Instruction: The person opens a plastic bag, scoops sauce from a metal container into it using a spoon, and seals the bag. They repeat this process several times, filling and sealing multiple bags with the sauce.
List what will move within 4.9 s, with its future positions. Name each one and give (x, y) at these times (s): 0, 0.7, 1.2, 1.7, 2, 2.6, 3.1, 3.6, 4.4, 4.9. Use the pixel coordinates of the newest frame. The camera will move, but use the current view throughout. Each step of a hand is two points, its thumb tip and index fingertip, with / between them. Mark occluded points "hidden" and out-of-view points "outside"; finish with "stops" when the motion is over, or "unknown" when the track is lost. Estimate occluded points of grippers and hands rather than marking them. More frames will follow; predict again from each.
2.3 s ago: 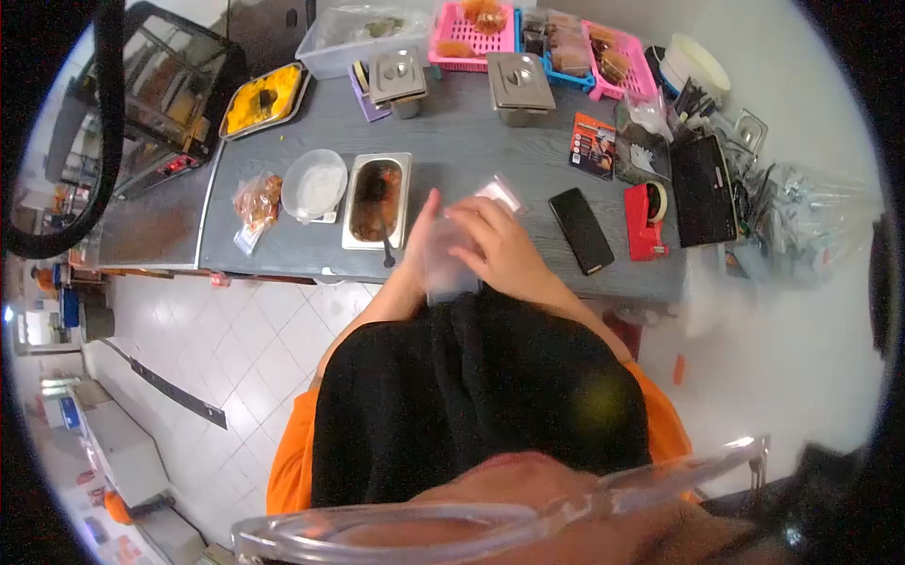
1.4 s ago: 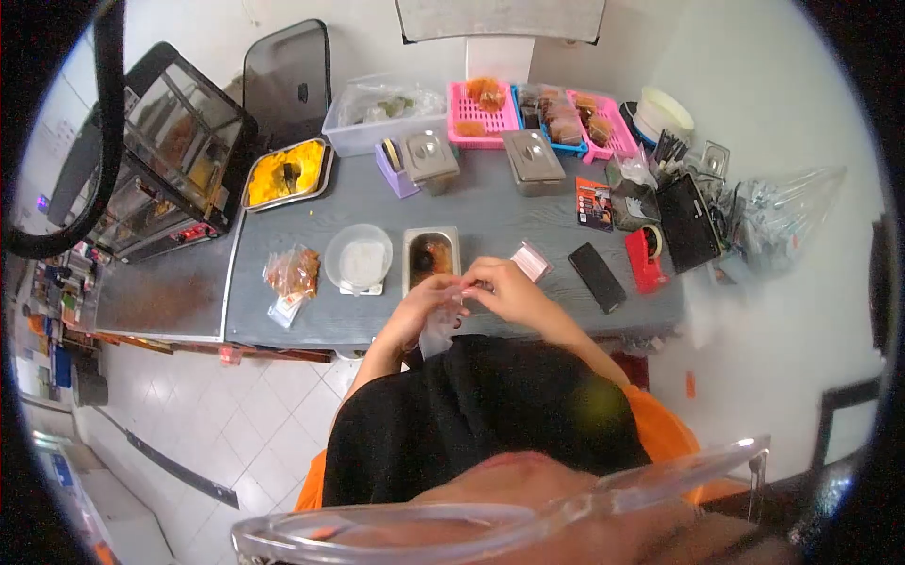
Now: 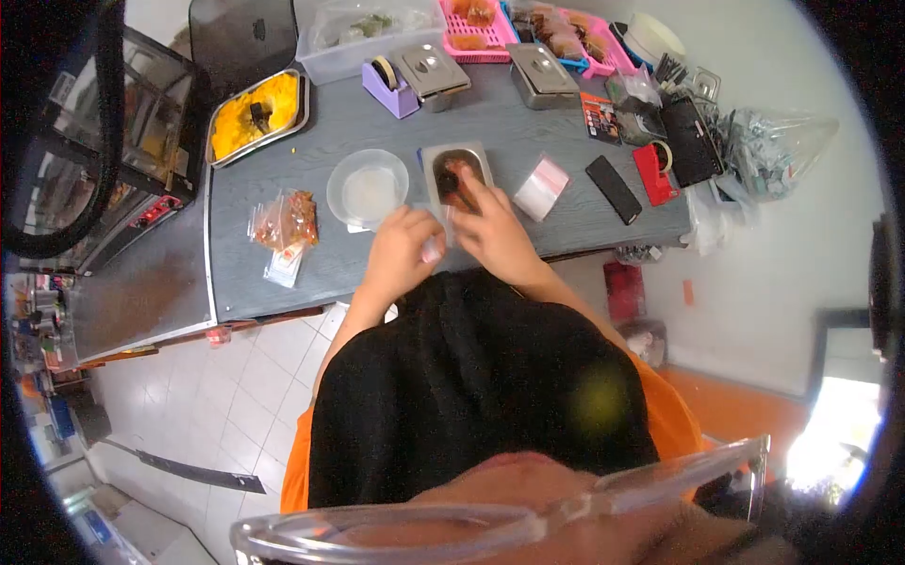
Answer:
black long-handled spoon: (450, 188) (450, 188) (450, 188) (452, 205) (473, 163) (499, 204) (480, 207) (496, 217) (513, 209) (525, 179)
small clear zip bag: (445, 226) (402, 221) (413, 239) (411, 244) (412, 246) (412, 245) (410, 247) (426, 251) (427, 251) (432, 211)
bunch of empty zip bags: (430, 251) (387, 235) (400, 252) (397, 257) (399, 259) (399, 259) (397, 261) (413, 263) (415, 261) (419, 220)
left hand: (437, 247)/(438, 233) (421, 241)/(395, 201) (428, 259)/(406, 220) (426, 265)/(405, 226) (427, 266)/(406, 227) (426, 264)/(406, 228) (425, 267)/(402, 230) (441, 272)/(423, 232) (441, 271)/(426, 229) (449, 227)/(426, 193)
right hand: (462, 238)/(452, 216) (493, 234)/(474, 217) (468, 232)/(453, 234) (466, 246)/(454, 242) (466, 164)/(466, 162) (503, 192)/(499, 189) (487, 193)/(485, 193) (493, 219)/(490, 214) (535, 200)/(527, 200) (554, 168)/(543, 169)

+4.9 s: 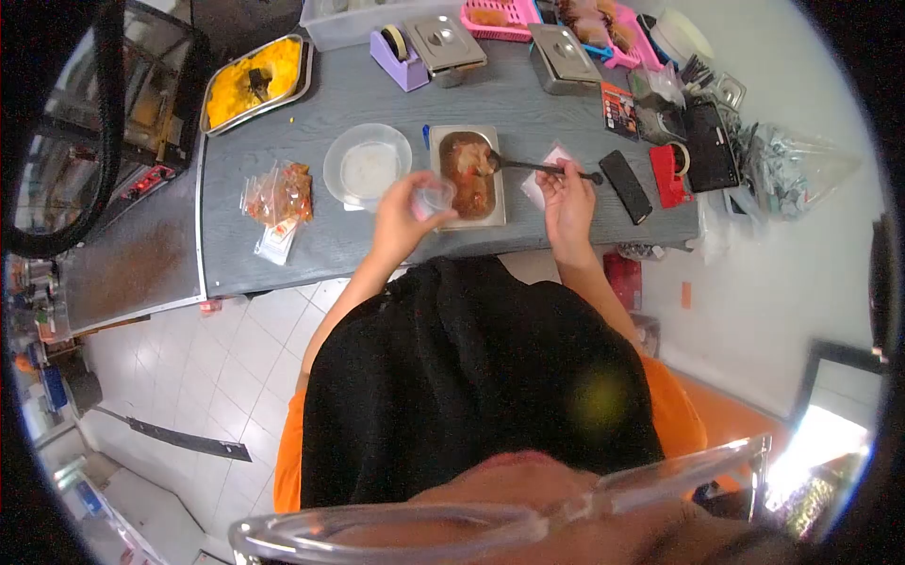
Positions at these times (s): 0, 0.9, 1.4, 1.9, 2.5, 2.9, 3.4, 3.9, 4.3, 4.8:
black long-handled spoon: (537, 168) (515, 214) (541, 179) (496, 208) (525, 186) (534, 182) (511, 211) (512, 163) (517, 186) (517, 186)
small clear zip bag: (436, 198) (452, 176) (449, 175) (385, 188) (408, 189) (438, 169) (445, 173) (370, 159) (350, 190) (350, 190)
small clear zip bag: hidden hidden hidden hidden hidden hidden hidden hidden (415, 242) (455, 260)
bunch of empty zip bags: (421, 206) (439, 187) (436, 186) (374, 201) (399, 201) (427, 184) (432, 184) (359, 170) (395, 225) (439, 243)
left hand: (453, 216)/(431, 177) (467, 190)/(442, 154) (470, 188)/(436, 154) (410, 193)/(371, 168) (431, 197)/(397, 167) (457, 188)/(425, 150) (462, 184)/(430, 150) (391, 171)/(361, 134) (422, 225)/(406, 176) (464, 239)/(474, 223)
right hand: (571, 163)/(558, 162) (509, 223)/(511, 209) (567, 187)/(556, 179) (501, 209)/(496, 203) (556, 183)/(545, 180) (569, 186)/(556, 176) (514, 220)/(512, 213) (543, 158)/(528, 157) (467, 219)/(459, 200) (479, 235)/(475, 225)

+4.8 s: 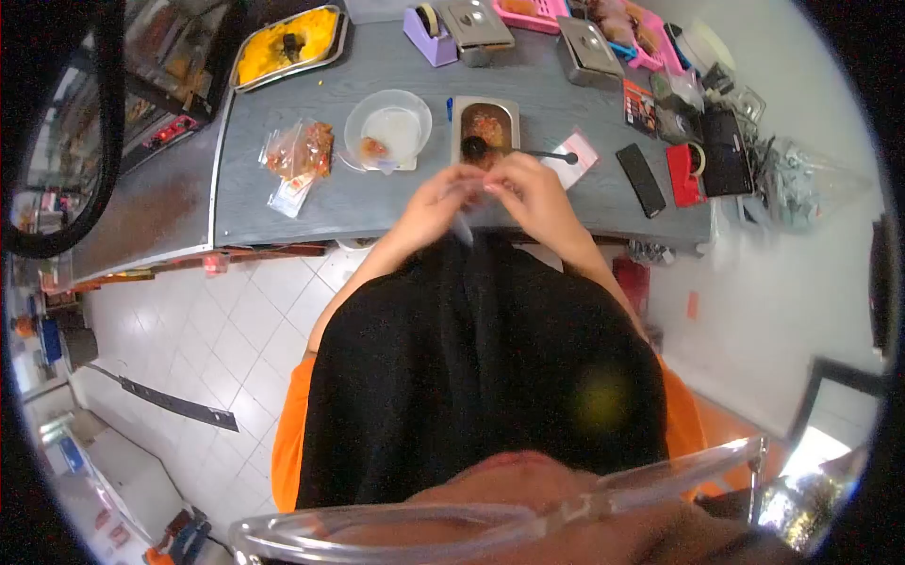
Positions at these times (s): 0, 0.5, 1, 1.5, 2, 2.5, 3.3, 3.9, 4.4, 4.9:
black long-handled spoon: (520, 153) (520, 153) (520, 153) (520, 153) (506, 124) (507, 163) (517, 158) (539, 154) (546, 147) (571, 80)
small clear zip bag: (467, 212) (507, 153) (521, 159) (507, 183) (441, 194) (454, 201) (454, 200) (441, 185) (441, 172) (482, 135)
bunch of empty zip bags: (452, 195) (497, 196) (511, 191) (496, 190) (430, 204) (443, 212) (443, 210) (431, 197) (431, 185) (472, 145)
left hand: (478, 192)/(489, 180) (524, 184)/(512, 177) (519, 184)/(512, 182) (504, 197)/(516, 157) (462, 207)/(436, 176) (473, 214)/(447, 177) (473, 212)/(447, 177) (462, 200)/(434, 160) (465, 188)/(438, 152) (503, 150)/(481, 118)
right hand: (493, 187)/(490, 178) (522, 186)/(524, 181) (541, 179)/(543, 161) (538, 211)/(543, 195) (508, 128)/(504, 121) (508, 171)/(505, 166) (508, 158)/(502, 157) (547, 145)/(537, 147) (554, 139)/(547, 141) (587, 70)/(577, 71)

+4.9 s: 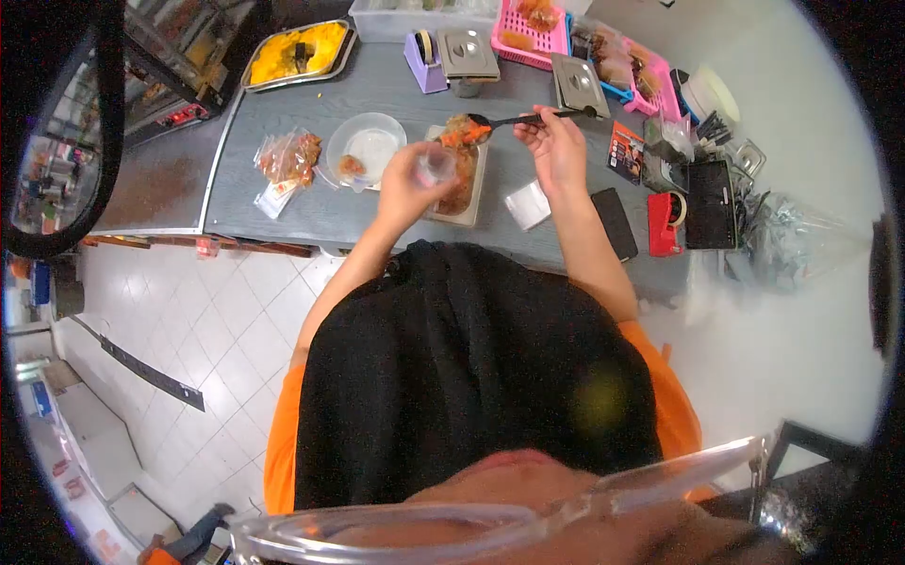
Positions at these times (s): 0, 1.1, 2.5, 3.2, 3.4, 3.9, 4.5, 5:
black long-handled spoon: (526, 119) (474, 178) (455, 212) stops
small clear zip bag: (348, 167) (348, 167) (348, 167) hidden hidden hidden (379, 138) (361, 134)
small clear zip bag: (436, 167) (434, 159) (355, 164) (384, 146) (389, 145) (379, 166) (284, 157) (284, 157)
bunch of empty zip bags: (424, 175) (423, 164) (329, 170) (324, 163) (325, 165) (337, 182) (257, 177) (323, 164)
left hand: (453, 183)/(436, 151) (451, 165)/(424, 137) (330, 167)/(339, 152) (356, 133)/(360, 132) (355, 136)/(360, 136) (366, 155)/(363, 155) (262, 164)/(259, 164) (343, 159)/(326, 136)
right hand: (547, 109)/(537, 110) (467, 173)/(462, 162) (432, 175)/(436, 144) (393, 125)/(383, 129) (397, 118)/(382, 124) (375, 151)/(367, 146) (401, 123)/(411, 114) (366, 138)/(367, 132)

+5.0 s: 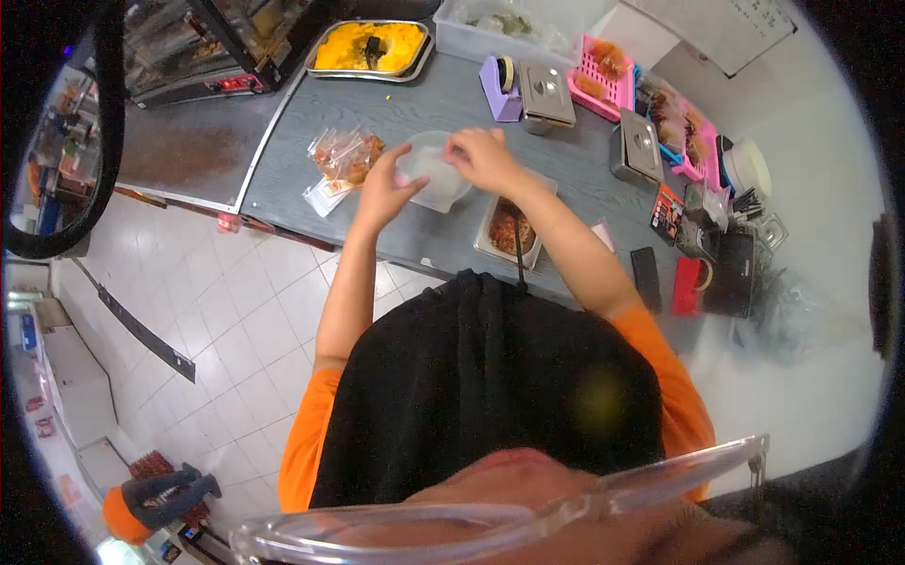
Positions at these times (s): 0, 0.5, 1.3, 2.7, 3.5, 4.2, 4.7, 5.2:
black long-handled spoon: (518, 247) (518, 247) (518, 247) (518, 247) (518, 247) (520, 210) (522, 245) (530, 247)
small clear zip bag: (450, 158) (452, 189) (439, 213) (358, 160) stops
small clear zip bag: hidden hidden hidden (535, 235) (527, 252) (450, 238) (468, 255) (474, 256)
bunch of empty zip bags: (402, 178) (412, 197) (401, 229) (508, 262) (509, 266) (435, 246) (456, 263) (461, 265)
left hand: (423, 178)/(410, 150) (445, 190)/(446, 193) (427, 210)/(428, 215) (526, 250)/(516, 242) (518, 263)/(511, 259) (470, 252)/(448, 210) (482, 270)/(465, 225) (486, 274)/(469, 230)
right hand: (450, 162)/(451, 155) (468, 186)/(460, 178) (446, 206)/(438, 200) (533, 251)/(537, 244) (533, 258)/(536, 243) (522, 251)/(511, 242) (527, 259)/(525, 249) (538, 246)/(535, 248)

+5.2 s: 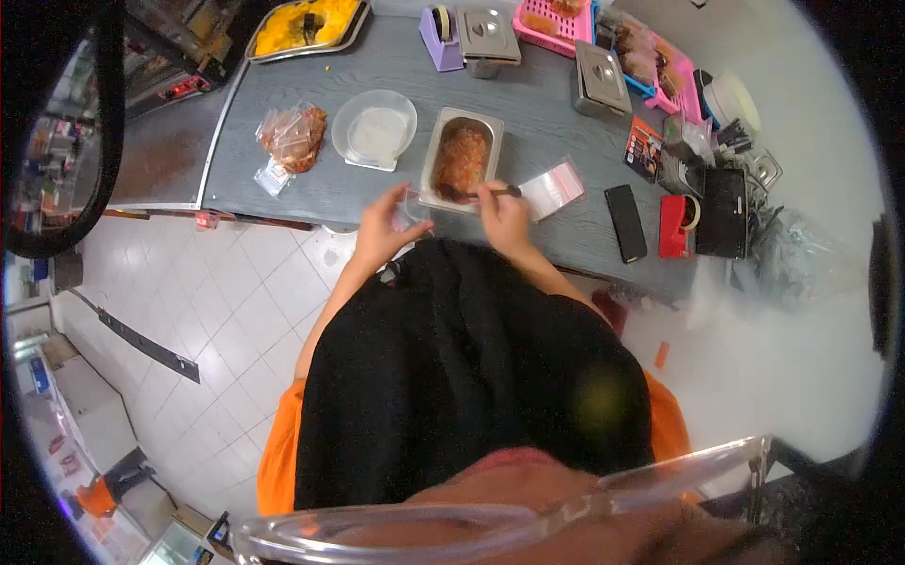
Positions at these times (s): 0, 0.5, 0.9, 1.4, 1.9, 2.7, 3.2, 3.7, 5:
black long-handled spoon: (478, 194) (508, 180) (486, 183) (494, 184) (508, 179) (558, 131) (513, 174) (519, 154) (493, 172)
small clear zip bag: (414, 210) (410, 208) (414, 209) (416, 207) (413, 207) (457, 144) (457, 145) (446, 139) (338, 211)
bunch of empty zip bags: (402, 222) (397, 218) (400, 219) (401, 216) (400, 216) (442, 157) (442, 153) (435, 143) (314, 186)
clear round plastic bowl: (373, 127) (373, 127) (373, 127) (373, 127) (373, 127) (373, 127) (373, 127) (373, 127) (351, 174)
left hand: (430, 227)/(407, 184) (425, 225)/(403, 181) (427, 227)/(407, 182) (428, 225)/(408, 181) (427, 225)/(409, 180) (473, 164)/(450, 119) (473, 156)/(448, 116) (466, 146)/(436, 108) (321, 178)/(315, 168)
right hand: (481, 190)/(480, 193) (536, 174)/(523, 177) (493, 173)/(486, 178) (501, 172)/(492, 178) (533, 174)/(521, 178) (598, 122)/(579, 121) (498, 180)/(505, 168) (514, 159)/(515, 154) (437, 209)/(434, 200)

